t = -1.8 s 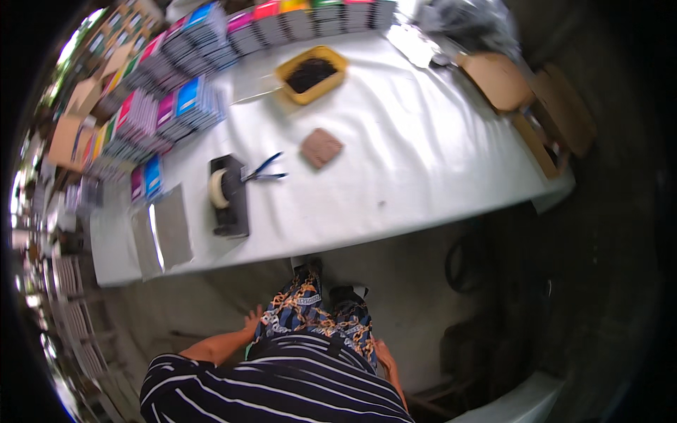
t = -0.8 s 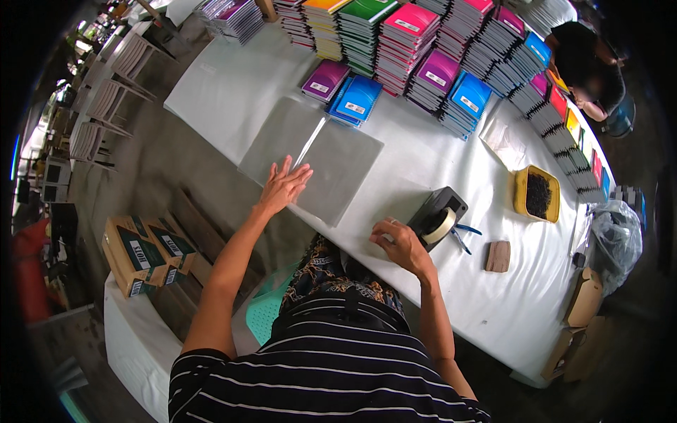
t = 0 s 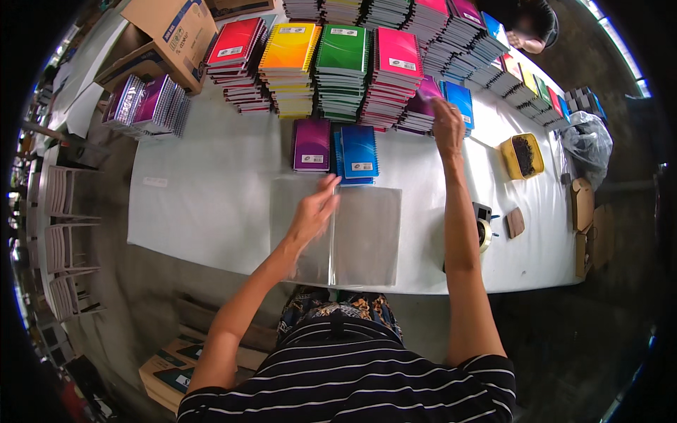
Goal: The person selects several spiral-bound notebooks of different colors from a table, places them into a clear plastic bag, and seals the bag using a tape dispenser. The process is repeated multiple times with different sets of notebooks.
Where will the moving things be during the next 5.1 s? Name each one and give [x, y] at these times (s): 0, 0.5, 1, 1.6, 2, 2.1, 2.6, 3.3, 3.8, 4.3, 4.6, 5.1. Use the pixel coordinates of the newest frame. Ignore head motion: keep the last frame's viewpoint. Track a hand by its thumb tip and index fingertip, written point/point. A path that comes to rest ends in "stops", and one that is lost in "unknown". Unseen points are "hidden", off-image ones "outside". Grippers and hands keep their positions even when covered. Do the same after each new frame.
stack of colored spiral notebooks: [425, 95] [331, 170] [305, 204] [262, 176] [301, 158] [309, 149] [312, 142] [287, 145] [263, 136] [229, 135] [219, 138] [255, 156]
blue spiral notebook: [359, 151] [357, 144] [319, 195] [266, 174] hidden hidden hidden hidden hidden hidden hidden hidden
purple spiral notebook: [312, 144] [312, 144] [312, 144] [314, 141] [312, 163] [319, 154] [320, 148] hidden hidden hidden hidden hidden
pink spiral notebook: [399, 52] [399, 52] [399, 52] [399, 52] [399, 52] [396, 48] [377, 53] [299, 149] hidden hidden hidden hidden
green spiral notebook: [343, 48] [343, 48] [343, 48] [343, 48] [343, 48] [343, 48] [343, 48] [343, 47] [274, 141] hidden hidden hidden
yellow spiral notebook: [289, 47] [289, 47] [289, 47] [289, 47] [289, 47] [289, 47] [289, 47] [289, 47] [285, 44] [236, 138] [234, 141] hidden
red spiral notebook: [235, 41] [235, 41] [235, 41] [235, 41] [235, 41] [235, 41] [235, 41] [235, 41] [235, 41] [235, 41] [235, 37] [260, 155]
left hand: [333, 193]/[338, 178] [323, 162]/[329, 156] [275, 177]/[311, 175] [242, 168]/[273, 164] [294, 152]/[311, 153] [299, 142]/[317, 144] [279, 124]/[319, 131] [277, 142]/[297, 140] [253, 138]/[276, 137] [214, 136]/[242, 126] [204, 140]/[226, 130] [240, 159]/[258, 152]
right hand: [434, 109]/[429, 100] [363, 157]/[381, 147] [307, 169]/[299, 164] [332, 128]/[342, 120] [379, 75]/[402, 74] [399, 62]/[426, 64] [400, 48]/[392, 33] [369, 50]/[358, 36] [288, 72]/[279, 61] [240, 136]/[233, 126] [240, 43]/[266, 33] [278, 154]/[295, 150]

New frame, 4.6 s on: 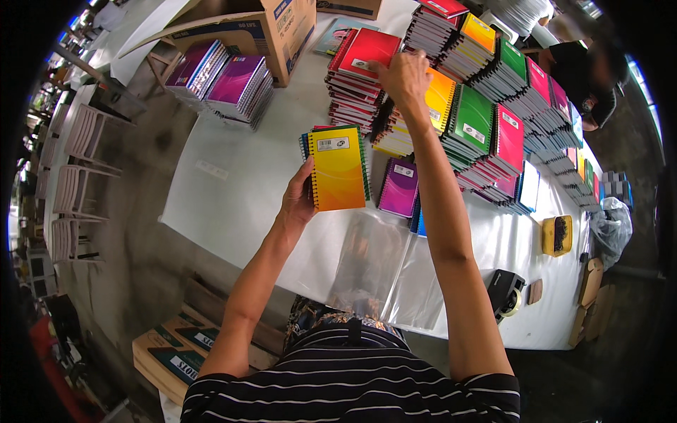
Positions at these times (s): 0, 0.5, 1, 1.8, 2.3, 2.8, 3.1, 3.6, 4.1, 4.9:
stack of colored spiral notebooks: [336, 169] [359, 195] [365, 210] [346, 205] [375, 217] [423, 249] [429, 251] [435, 281] [419, 277] [416, 281]
red spiral notebook: [369, 55] [359, 191] [365, 207] hidden hidden hidden hidden hidden hidden hidden
blue spiral notebook: [420, 219] [420, 219] [443, 207] [344, 193] [381, 197] [416, 216] [423, 217] hidden hidden hidden
purple spiral notebook: [400, 187] [400, 187] [400, 187] [399, 185] [416, 235] [422, 250] [430, 251] hidden hidden hidden
blue spiral notebook: [529, 186] [529, 186] [529, 186] [529, 186] [529, 186] [528, 182] [524, 240] [440, 291] hidden hidden
left hand: [308, 158]/[328, 152] [335, 188]/[350, 183] [349, 206]/[360, 199] [320, 205]/[337, 198] [350, 217]/[363, 211] [400, 242]/[412, 235] [399, 238]/[417, 237] [426, 290]/[425, 252] [411, 296]/[411, 243] [400, 285]/[407, 257]
right hand: [373, 64]/[402, 65] [381, 198]/[398, 201] [454, 216]/[459, 218] [398, 208]/[394, 191] [446, 231]/[443, 229] [529, 195]/[540, 199] [535, 228]/[539, 203] [435, 297]/[439, 267] [403, 298]/[430, 259] [400, 295]/[426, 267]

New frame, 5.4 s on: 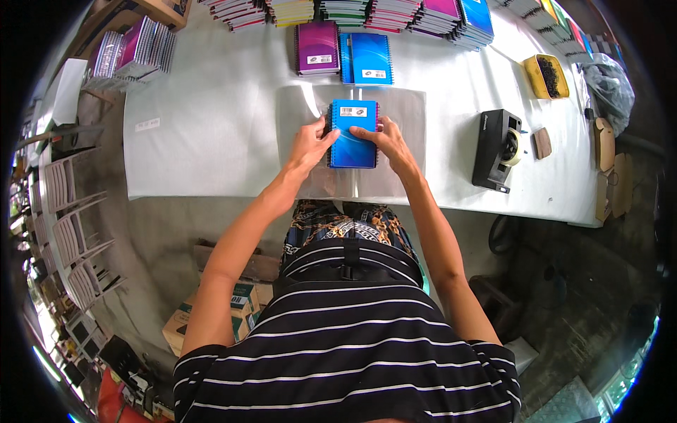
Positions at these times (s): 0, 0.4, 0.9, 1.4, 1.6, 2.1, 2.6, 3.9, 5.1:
clear plastic wrapping sheet: [352, 145] [352, 145] [352, 145] [351, 141] [352, 142] [340, 142] [348, 140] [335, 140] [353, 142]
left hand: [339, 131]/[328, 119] [343, 132]/[339, 123] [327, 134]/[327, 130] [331, 133]/[321, 120] [349, 135]/[324, 107] [363, 139]/[339, 109] [362, 143]/[331, 108] [299, 163]/[296, 143] [341, 90]/[369, 77]
right hand: [353, 129]/[367, 121] [360, 126]/[375, 129] [415, 149]/[432, 150] [424, 152]/[430, 150] [426, 150]/[428, 148] [356, 181]/[357, 179] [369, 87]/[357, 80] [380, 163]/[356, 155] [355, 167]/[359, 164]

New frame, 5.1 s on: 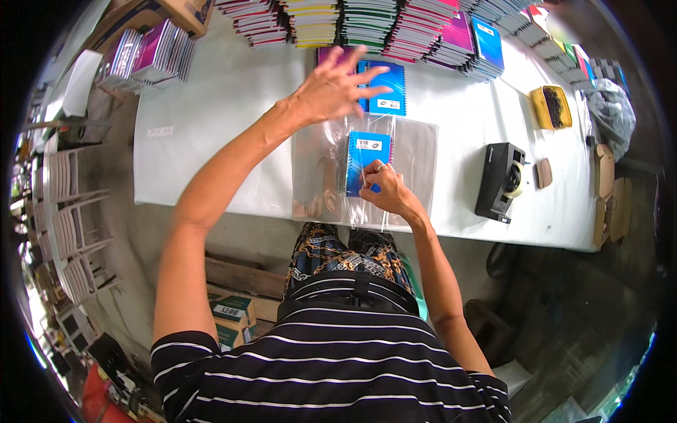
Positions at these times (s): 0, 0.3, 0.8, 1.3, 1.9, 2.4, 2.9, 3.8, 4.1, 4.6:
clear plastic wrapping sheet: [363, 169] [365, 169] [367, 170] [370, 173] [363, 174] [359, 175] [364, 173] [368, 170] [369, 166] [382, 165]
left hand: [354, 118]/[382, 107] [358, 155]/[375, 160] [366, 158]/[380, 158] [367, 161]/[385, 158] [359, 150]/[405, 119] [352, 147]/[403, 113] [357, 153]/[406, 113] [369, 140]/[359, 93] [351, 169]/[344, 147] [362, 181]/[350, 140]
right hand: [363, 194]/[367, 192] [363, 192]/[367, 188] [398, 194]/[373, 175] [400, 198]/[368, 177] [470, 197]/[469, 185] [510, 220]/[505, 220] [466, 214]/[474, 211] [371, 167]/[392, 158] [371, 177]/[393, 145] [385, 190]/[415, 147]

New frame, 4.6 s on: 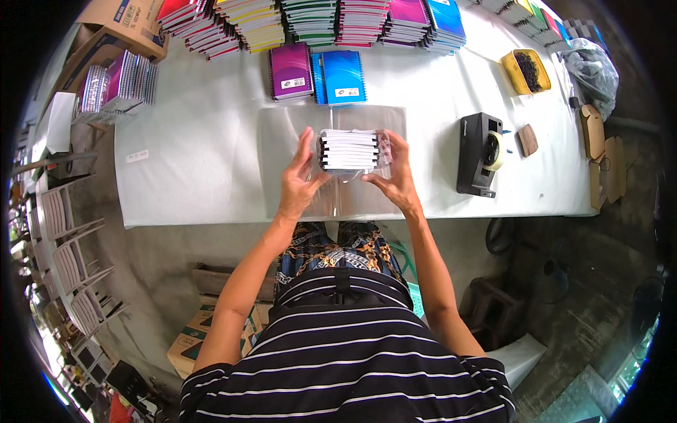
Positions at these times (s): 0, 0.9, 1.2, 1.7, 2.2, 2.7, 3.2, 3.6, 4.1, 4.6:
left hand: [334, 173]/[316, 134] [332, 174]/[343, 149] [338, 172]/[347, 145] [326, 140]/[310, 106] [308, 161]/[301, 128] [333, 171]/[342, 148] [343, 165]/[347, 152] [348, 147]/[356, 123] [346, 146]/[355, 144] [333, 171]/[366, 143]
right hand: [358, 178]/[381, 132] [355, 187]/[365, 151] [347, 186]/[363, 148] [402, 153]/[381, 158] [398, 170]/[404, 145] [363, 181]/[375, 144] [357, 164]/[363, 154] [361, 147]/[368, 139] [368, 151]/[365, 140] [406, 162]/[391, 155]

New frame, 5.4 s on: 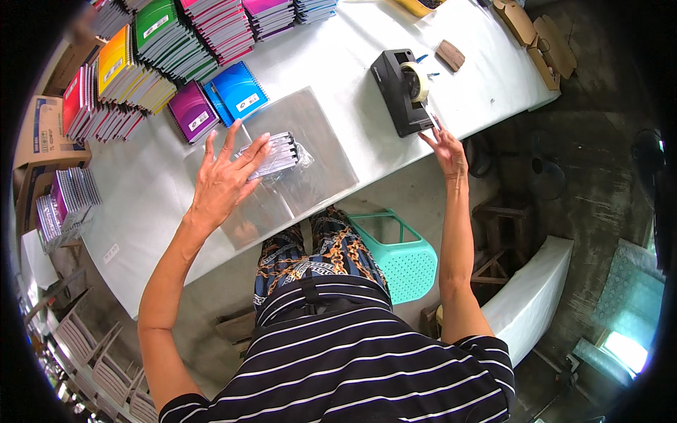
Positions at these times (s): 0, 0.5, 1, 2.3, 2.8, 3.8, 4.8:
stack of colored spiral notebooks: [266, 158] [269, 157] [267, 157] [272, 156] [264, 153] [261, 144] [274, 144]
clear plastic wrapping sheet: [266, 160] [270, 159] [268, 160] [274, 167] [268, 154] [262, 146] [276, 143]
right hand: [445, 136]/[439, 134] [441, 137]/[443, 141] [435, 135]/[436, 141] [286, 177]/[295, 190] [285, 163]/[284, 140] [293, 144]/[293, 131] [314, 160]/[310, 134]

